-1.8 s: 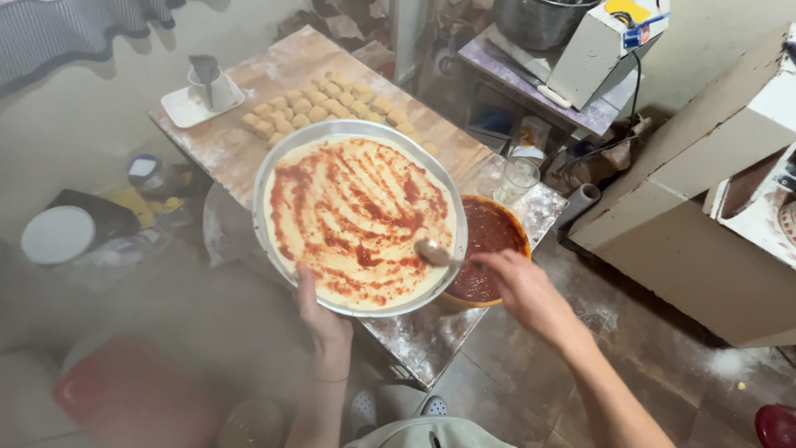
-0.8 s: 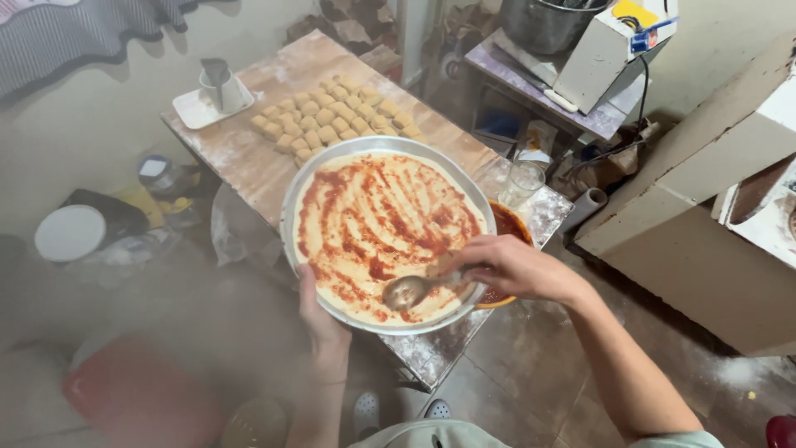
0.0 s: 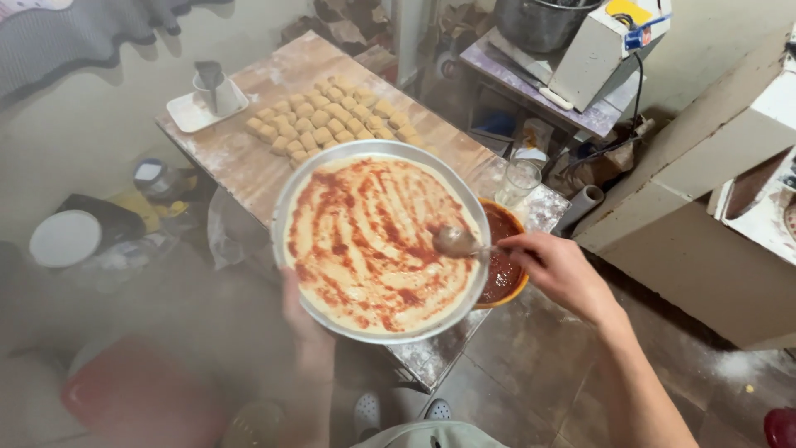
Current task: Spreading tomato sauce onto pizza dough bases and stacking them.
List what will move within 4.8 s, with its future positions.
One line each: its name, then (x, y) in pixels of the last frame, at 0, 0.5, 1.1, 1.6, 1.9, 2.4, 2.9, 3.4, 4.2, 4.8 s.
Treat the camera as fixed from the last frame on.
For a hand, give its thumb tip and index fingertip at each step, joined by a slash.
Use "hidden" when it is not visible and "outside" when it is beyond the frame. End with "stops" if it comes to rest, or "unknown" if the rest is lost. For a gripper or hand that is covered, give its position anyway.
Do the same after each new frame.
silver pan with sauced pizza dough: (381, 240) (372, 243) (408, 236) (407, 263) (407, 261) (408, 262) (405, 262) (374, 260) outside outside
metal spoon: (473, 248) (500, 254) (513, 261) (527, 269) stops
left hand: (287, 269)/(310, 239) (256, 265)/(287, 234) (311, 264)/(339, 239) (310, 273)/(334, 253) (311, 272)/(335, 253) (312, 271)/(335, 250) (304, 271)/(331, 248) (251, 285)/(287, 253) outside outside
right hand: (518, 251)/(505, 239) (515, 264)/(506, 249) (514, 227)/(503, 218) (498, 231)/(495, 225) (490, 233)/(492, 228) (491, 211)/(486, 210) (493, 208)/(484, 190) (488, 209)/(479, 197) (212, 77)/(196, 69) outside

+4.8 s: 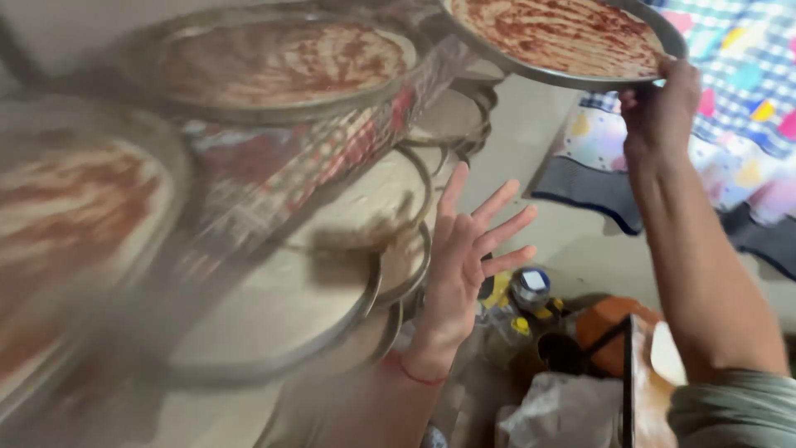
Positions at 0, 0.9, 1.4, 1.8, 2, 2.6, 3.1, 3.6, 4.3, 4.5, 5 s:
silver pan with sauced pizza dough: (560, 30) outside outside outside hidden hidden hidden hidden hidden hidden hidden
brass-rimmed pan with plain pizza dough: (442, 116) (442, 116) (455, 102) (547, 141) (625, 226) outside outside outside outside outside outside
left hand: (457, 219)/(459, 173) (426, 174)/(416, 147) (444, 202)/(463, 198) (453, 240)/(485, 237) (472, 271)/(502, 258) (648, 444)/outside outside outside outside outside outside
right hand: (667, 65)/(663, 65) (467, 150)/(455, 158) (474, 147)/(468, 159) (580, 212)/(572, 218) (684, 320)/(674, 321) outside outside outside outside outside outside

